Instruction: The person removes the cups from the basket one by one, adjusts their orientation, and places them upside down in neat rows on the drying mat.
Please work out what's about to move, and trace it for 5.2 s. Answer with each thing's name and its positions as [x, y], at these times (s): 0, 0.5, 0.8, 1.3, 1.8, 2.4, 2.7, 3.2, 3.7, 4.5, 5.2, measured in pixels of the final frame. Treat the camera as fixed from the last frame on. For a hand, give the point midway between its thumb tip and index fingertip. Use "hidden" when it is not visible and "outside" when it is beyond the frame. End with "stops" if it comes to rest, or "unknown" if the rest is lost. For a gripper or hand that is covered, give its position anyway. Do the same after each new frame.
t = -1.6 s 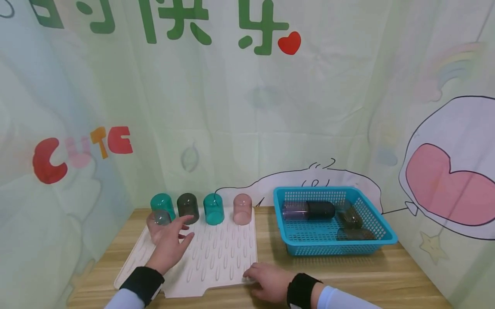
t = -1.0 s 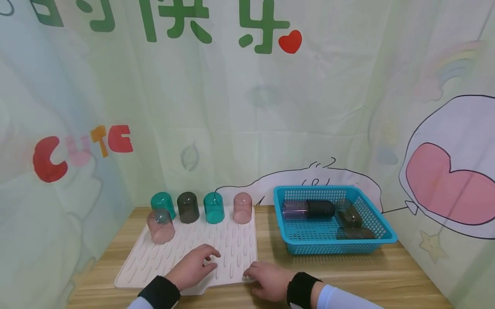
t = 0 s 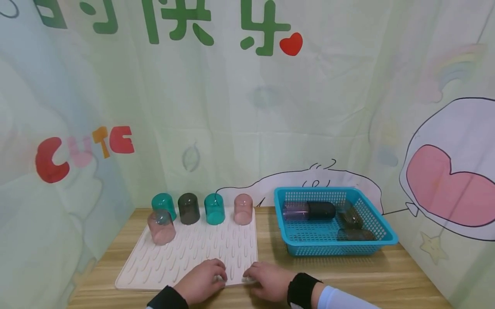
amber translucent cup: [356, 236] [356, 236] [356, 236] [356, 236] [356, 236] [353, 235] [352, 235] [352, 234] [352, 233] [338, 221] [322, 216]
right hand: [239, 282] [245, 266] [265, 241] [316, 219] [337, 222] [348, 228] [348, 230] unknown

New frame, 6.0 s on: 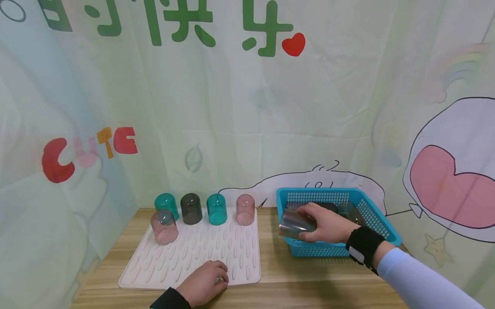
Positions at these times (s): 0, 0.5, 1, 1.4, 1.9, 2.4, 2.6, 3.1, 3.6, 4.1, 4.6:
amber translucent cup: [297, 226] [284, 233] [273, 242] [270, 244] [267, 247] [267, 250] [266, 251] [262, 252] [252, 246] stops
left hand: [220, 283] [220, 283] [220, 283] [220, 280] [235, 246] [252, 253] [253, 253] [247, 253] [238, 249] stops
right hand: [287, 224] [273, 231] [263, 237] [259, 241] [257, 243] [257, 246] [256, 247] [258, 238] [260, 238] [249, 242] [247, 241]

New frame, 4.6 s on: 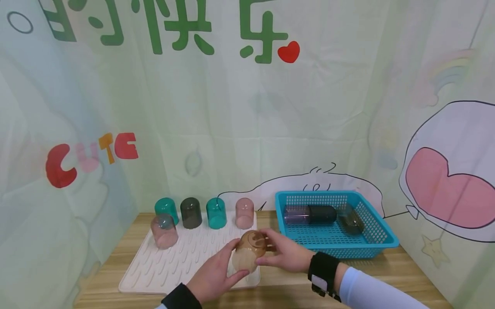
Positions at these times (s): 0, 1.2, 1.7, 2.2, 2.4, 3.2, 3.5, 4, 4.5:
amber translucent cup: [250, 251] [248, 260] [243, 259] [231, 251] [228, 249] [210, 231] [197, 226] [191, 229] [192, 230]
left hand: [236, 252] [240, 245] [235, 245] [224, 238] [222, 236] [201, 220] [188, 214] [182, 216] [183, 217]
right hand: [245, 243] [239, 249] [236, 246] [239, 257] [240, 266] [244, 285] stops

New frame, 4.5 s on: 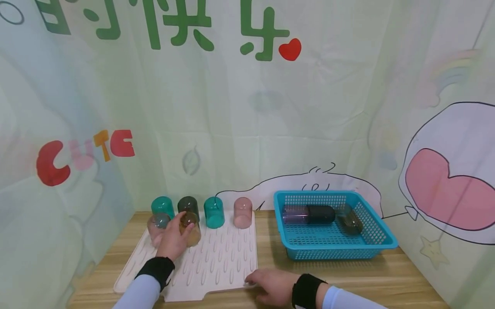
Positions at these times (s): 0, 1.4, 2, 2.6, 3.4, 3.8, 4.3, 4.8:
left hand: [180, 216] [183, 214] [206, 237] [217, 271] [218, 284] stops
right hand: [242, 288] [242, 288] [242, 288] [241, 287] [241, 282] [246, 259] [281, 221] [313, 204]

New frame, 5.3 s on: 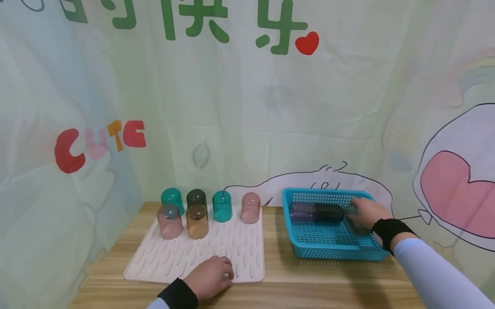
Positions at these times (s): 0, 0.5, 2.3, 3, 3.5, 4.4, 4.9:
amber translucent cup: [357, 222] [357, 220] [355, 219] [354, 218] [356, 217] [359, 215] [350, 212]
right hand: [338, 210] [345, 216] [347, 217] [347, 215] [350, 213] [350, 206] [341, 204]

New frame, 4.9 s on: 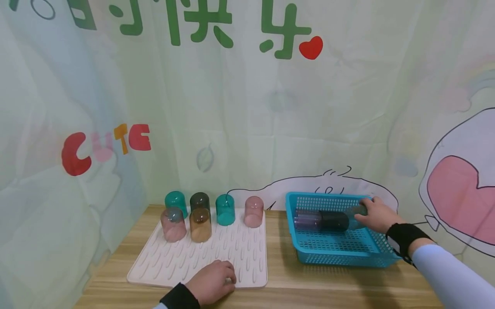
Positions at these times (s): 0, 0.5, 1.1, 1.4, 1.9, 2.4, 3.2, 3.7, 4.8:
amber translucent cup: [355, 217] [343, 213] [327, 213] [320, 214] [310, 220] [299, 227] [283, 239] [277, 243] [275, 250]
left hand: [227, 284] [227, 284] [227, 284] [227, 285] [227, 285] [227, 286] [232, 262] [254, 246] [272, 253]
right hand: [345, 208] [333, 204] [321, 206] [314, 208] [304, 213] [293, 219] [277, 228] [272, 232] [265, 239]

